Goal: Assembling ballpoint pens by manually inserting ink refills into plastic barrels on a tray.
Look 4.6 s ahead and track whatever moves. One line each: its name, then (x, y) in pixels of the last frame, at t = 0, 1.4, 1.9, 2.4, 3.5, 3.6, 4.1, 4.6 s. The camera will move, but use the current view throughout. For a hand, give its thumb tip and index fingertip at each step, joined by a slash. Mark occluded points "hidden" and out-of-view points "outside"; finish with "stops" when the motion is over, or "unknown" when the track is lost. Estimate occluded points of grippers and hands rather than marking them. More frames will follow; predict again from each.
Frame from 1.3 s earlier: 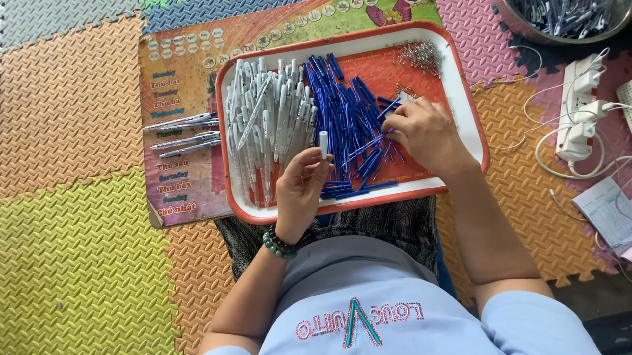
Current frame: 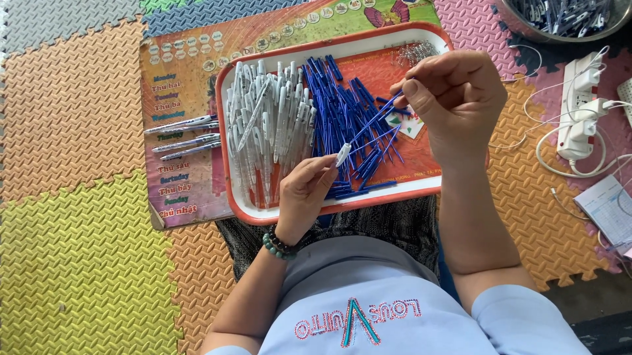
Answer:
white and clear pen barrel: (337, 163) (318, 155) (320, 155) (331, 158) (326, 156) (327, 156) (328, 157) (189, 117)
blue ink refill: (373, 121) (323, 169) (325, 175) hidden hidden hidden hidden hidden
blue pen plunger: hidden hidden (372, 100) (344, 102) (334, 124) (334, 124) (339, 127) hidden
left hand: (334, 173)/(336, 157) (318, 163)/(319, 147) (319, 163)/(321, 147) (331, 173)/(331, 153) (323, 168)/(326, 150) (323, 168)/(327, 151) (325, 168)/(329, 152) (188, 125)/(194, 114)
right hand: (406, 82)/(431, 73) (413, 95)/(414, 92) (372, 110)/(373, 94) (343, 105)/(346, 87) (339, 121)/(334, 116) (338, 122)/(335, 119) (340, 126)/(339, 123) (374, 114)/(375, 96)

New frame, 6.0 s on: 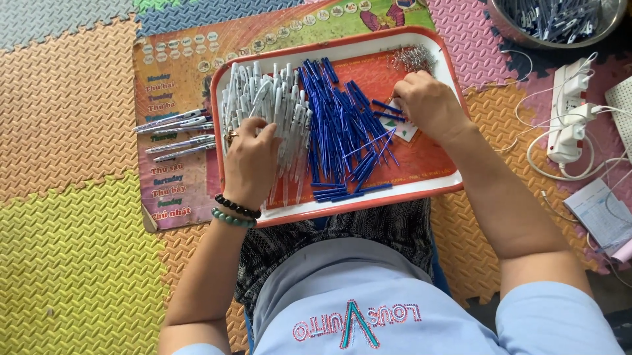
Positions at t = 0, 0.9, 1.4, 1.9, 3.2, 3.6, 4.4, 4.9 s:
white and clear pen barrel: hidden (284, 120) (292, 119) (292, 138) (314, 151) (313, 150) (327, 163) (298, 130)
left hand: (276, 139)/(274, 128) (270, 147)/(267, 126) (276, 150)/(271, 123) (274, 133)/(266, 121) (335, 146)/(338, 137) (341, 150)/(330, 135) (297, 137)/(304, 123) (263, 133)/(262, 130)
right hand: (396, 100)/(402, 98) (396, 105)/(398, 99) (393, 105)/(396, 99) (388, 107)/(390, 104) (348, 141)/(344, 134) (362, 132)/(362, 113) (349, 123)/(349, 118) (362, 115)/(364, 114)

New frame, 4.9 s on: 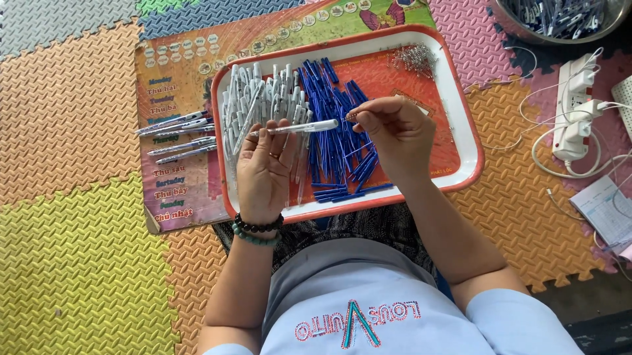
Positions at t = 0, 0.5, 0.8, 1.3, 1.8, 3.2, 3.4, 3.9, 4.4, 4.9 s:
white and clear pen barrel: (296, 128) (303, 129) (319, 128) (343, 141) (336, 159) (325, 156) (329, 160) (332, 162) (328, 160) (322, 153)
blue ink refill: hidden hidden hidden hidden hidden (394, 109) (389, 100) (368, 108) (327, 167) (323, 164)
left hand: (261, 132)/(260, 128) (268, 133)/(268, 129) (282, 139)/(283, 136) (324, 172)/(318, 158) (335, 173)/(338, 161) (325, 175)/(323, 155) (327, 176)/(328, 159) (329, 177)/(330, 159) (329, 177)/(326, 153) (325, 175)/(321, 150)
right hand: (359, 112)/(361, 110) (350, 119)/(354, 115) (366, 102)/(368, 100) (369, 109)/(373, 106) (346, 135)/(346, 131) (408, 93)/(430, 69) (404, 84)/(424, 61) (379, 90)/(394, 77) (336, 131)/(334, 123) (396, 98)/(396, 99)

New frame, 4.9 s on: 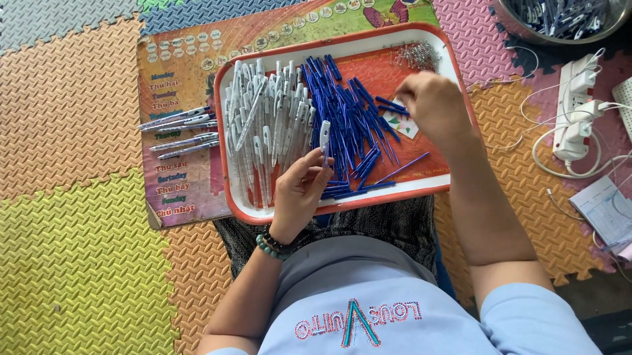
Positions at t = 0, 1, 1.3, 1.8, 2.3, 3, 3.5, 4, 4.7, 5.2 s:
white and clear pen barrel: (324, 150) (333, 154) (333, 155) (337, 155) (337, 155) (336, 153) (337, 154) (337, 152) (338, 151) (197, 112)
blue pen plunger: hidden (354, 100) (351, 104) (352, 120) (353, 120) (349, 123) (351, 124) (352, 124) (350, 118) hidden
left hand: (327, 172)/(324, 147) (332, 175)/(331, 154) (331, 175)/(331, 151) (332, 176)/(334, 152) (332, 177)/(333, 151) (330, 174)/(331, 151) (332, 175)/(332, 153) (330, 173)/(333, 152) (336, 177)/(334, 153) (190, 134)/(200, 113)
right hand: (398, 96)/(399, 97) (355, 105)/(355, 84) (352, 109)/(352, 84) (351, 113)/(352, 98) (355, 110)/(356, 101) (352, 124)/(349, 121) (351, 124)/(354, 128) (353, 123)/(349, 122) (354, 118)/(349, 114) (379, 113)/(375, 105)

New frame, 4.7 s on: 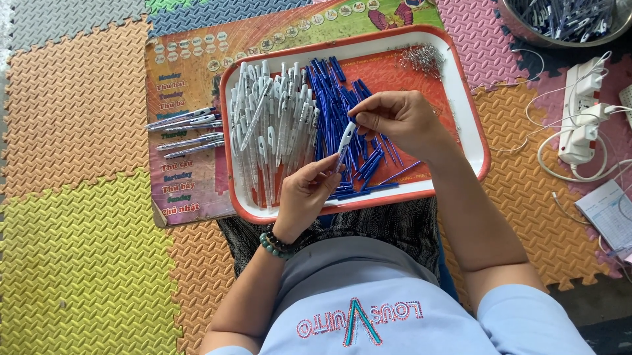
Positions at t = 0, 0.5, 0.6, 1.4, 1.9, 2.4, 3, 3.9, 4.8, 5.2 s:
white and clear pen barrel: (342, 151) (203, 112) (174, 101) (177, 81) (183, 106) stops
white and clear pen barrel: hidden hidden hidden hidden hidden hidden (301, 125) (339, 149) (331, 152) (333, 155)
left hand: (340, 177)/(338, 153) (196, 133)/(206, 112) (163, 123)/(175, 105) (184, 101)/(190, 84) (304, 151)/(304, 143) (295, 145)/(289, 137) (303, 136)/(298, 134) (338, 155)/(340, 141) (330, 158)/(332, 141) (337, 167)/(335, 142)
right hand: (358, 118)/(353, 114) (382, 113)/(379, 106) (390, 114)/(388, 108) (451, 131)/(451, 123) (410, 106)/(411, 102) (406, 113)/(411, 108) (413, 121)/(408, 109) (356, 105)/(361, 93) (395, 80)/(394, 76) (389, 104)/(380, 88)

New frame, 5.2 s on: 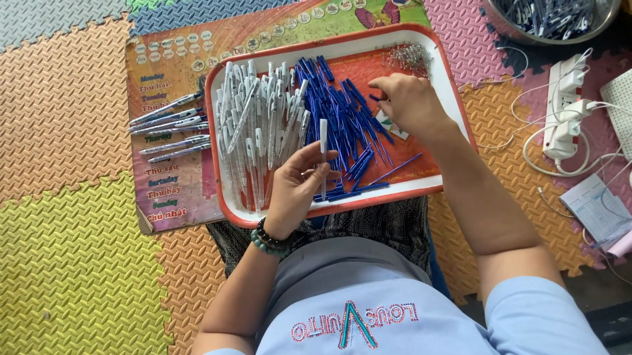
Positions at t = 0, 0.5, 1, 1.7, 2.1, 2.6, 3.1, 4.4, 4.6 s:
white and clear pen barrel: (324, 156) (328, 157) (327, 157) (335, 148) (340, 149) stops
blue pen plunger: (379, 100) (339, 101) (334, 111) (352, 105) (357, 113) (361, 114) (361, 118) stops
left hand: (328, 168)/(325, 142) (328, 172)/(329, 148) (325, 171)/(328, 151) (329, 173)/(333, 153) stops
right hand: (379, 102)/(370, 86) (338, 107)/(340, 86) (334, 111)/(334, 99) (354, 94)/(355, 93) (356, 106)/(359, 94) (358, 102)/(367, 97) (364, 116)/(362, 99) (361, 115)/(364, 90) (361, 118)/(364, 90)

